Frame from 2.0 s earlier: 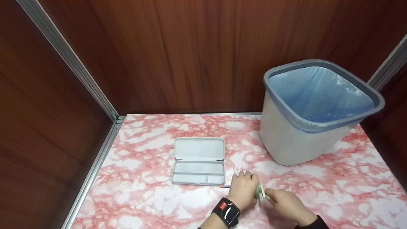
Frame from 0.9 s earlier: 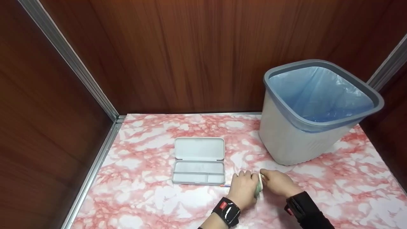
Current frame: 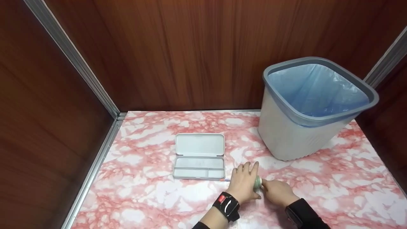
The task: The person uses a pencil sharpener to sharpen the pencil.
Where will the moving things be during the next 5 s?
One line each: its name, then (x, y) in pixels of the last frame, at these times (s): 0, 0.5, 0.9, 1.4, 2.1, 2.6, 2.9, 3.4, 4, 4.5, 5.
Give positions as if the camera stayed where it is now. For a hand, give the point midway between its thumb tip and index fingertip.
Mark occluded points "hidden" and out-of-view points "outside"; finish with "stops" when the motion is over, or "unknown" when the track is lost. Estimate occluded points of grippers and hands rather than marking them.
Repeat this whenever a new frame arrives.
blue pencil with pink eraser: (229, 180) (229, 180) (231, 180) (231, 180) (227, 181) (220, 179) (205, 171) (206, 167) (201, 163) stops
left hand: (261, 176) (236, 165) (231, 179) (226, 181) (221, 182) (213, 180) (197, 173) (199, 166) (195, 163) (199, 160) (200, 159)
right hand: (262, 183) (264, 174) (238, 178) stops

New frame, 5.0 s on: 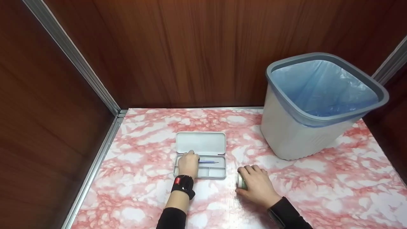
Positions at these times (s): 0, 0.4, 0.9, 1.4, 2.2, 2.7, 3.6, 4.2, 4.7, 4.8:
clear shavings drawer: hidden hidden hidden (239, 186) (240, 184) (230, 181) (229, 159) (228, 159) (236, 142) (240, 132)
trash bin with blue liner: (318, 106) (318, 106) (318, 106) (318, 106) (318, 106) (318, 106) (318, 106) (318, 108) (319, 114) (320, 116)
left hand: (201, 158) (200, 157) (227, 169) (245, 182) (244, 183) (229, 180) (227, 158) (227, 158) (234, 141) (238, 132)
right hand: (240, 178) (240, 178) (246, 177) (254, 181) (255, 180) (255, 180) (284, 153) (340, 115) (336, 128) (337, 132)

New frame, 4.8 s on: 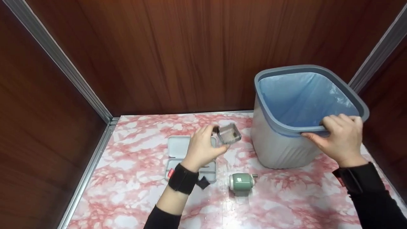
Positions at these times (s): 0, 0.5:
clear shavings drawer: (229, 134) (268, 96)
left hand: (227, 134) (265, 97)

